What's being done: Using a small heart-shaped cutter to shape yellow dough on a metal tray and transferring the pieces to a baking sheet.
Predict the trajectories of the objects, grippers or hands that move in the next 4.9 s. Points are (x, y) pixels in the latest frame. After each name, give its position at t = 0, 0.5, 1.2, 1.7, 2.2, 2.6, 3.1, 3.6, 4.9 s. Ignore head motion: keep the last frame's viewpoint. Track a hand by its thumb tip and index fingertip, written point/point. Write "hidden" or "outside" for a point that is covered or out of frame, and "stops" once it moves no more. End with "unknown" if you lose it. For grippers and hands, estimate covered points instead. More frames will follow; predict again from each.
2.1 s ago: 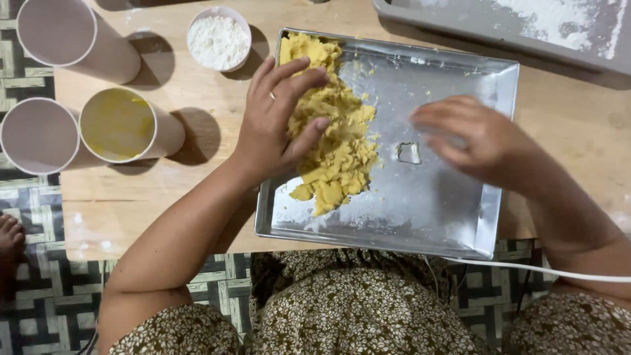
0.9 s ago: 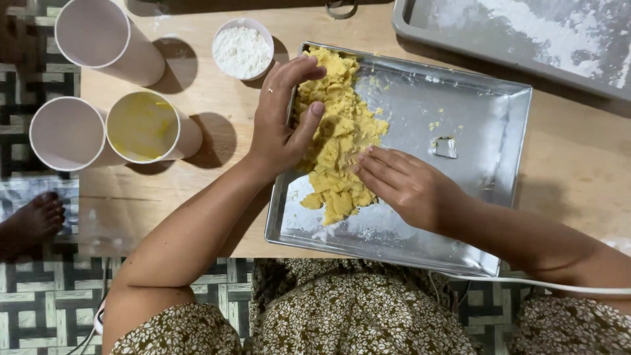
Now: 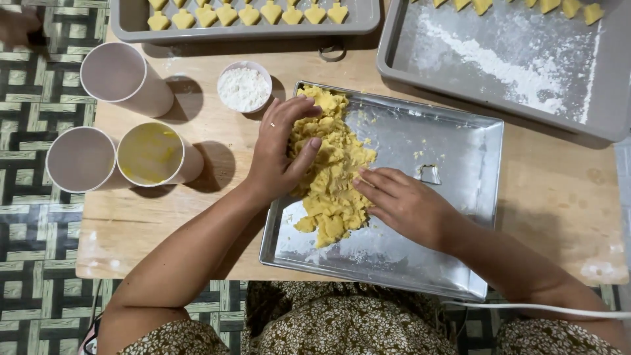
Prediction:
small piece of yellow dough: hidden hidden (382, 183) (376, 180) (434, 136) (435, 153) (435, 146) (436, 138) (425, 143)
right hand: (367, 210)/(352, 188) (376, 213)/(370, 193) (392, 186)/(392, 182) (383, 199)/(372, 185) (447, 139)/(427, 121) (420, 159)/(409, 143) (451, 126)/(442, 155) (435, 145)/(429, 128) (422, 152)/(425, 126)

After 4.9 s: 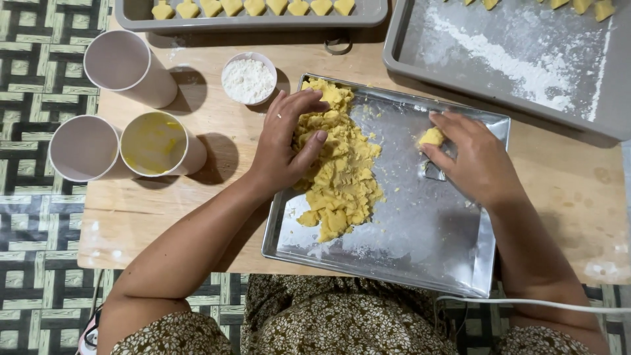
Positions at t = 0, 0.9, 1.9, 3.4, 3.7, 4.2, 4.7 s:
right hand: (427, 148)/(431, 121) (430, 171)/(436, 131) (433, 169)/(442, 116) (419, 172)/(431, 124) (422, 170)/(436, 122) (443, 165)/(460, 119) (437, 186)/(448, 146)

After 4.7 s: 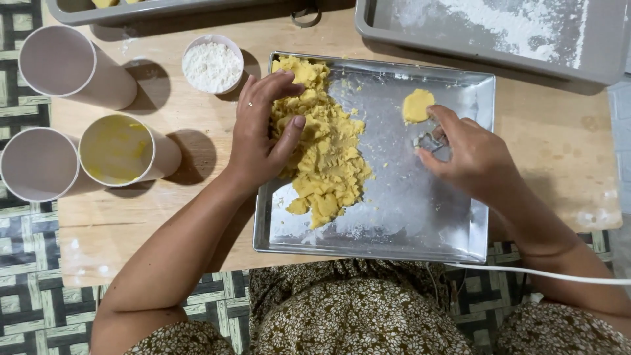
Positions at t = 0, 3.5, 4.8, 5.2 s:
small metal cookie cutter: (431, 139) (431, 106) stops
left hand: (301, 116)/(290, 77) (272, 96)/(264, 64) stops

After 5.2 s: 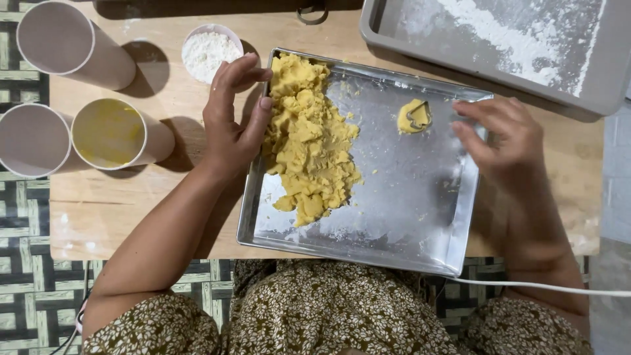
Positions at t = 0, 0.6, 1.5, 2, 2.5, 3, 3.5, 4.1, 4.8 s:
left hand: (265, 94)/(255, 60) (267, 97)/(256, 61) (268, 96)/(255, 60) (268, 96)/(255, 60) (267, 96)/(256, 60) (265, 96)/(255, 61) (268, 97)/(257, 63) (274, 105)/(266, 66) (280, 112)/(272, 73)
right hand: (457, 125)/(456, 110) (420, 129)/(429, 101) (417, 127)/(423, 101) (416, 127)/(422, 102) (424, 145)/(430, 98) (413, 135)/(422, 89) (419, 137)/(424, 87) (420, 143)/(424, 99) (402, 159)/(401, 121)

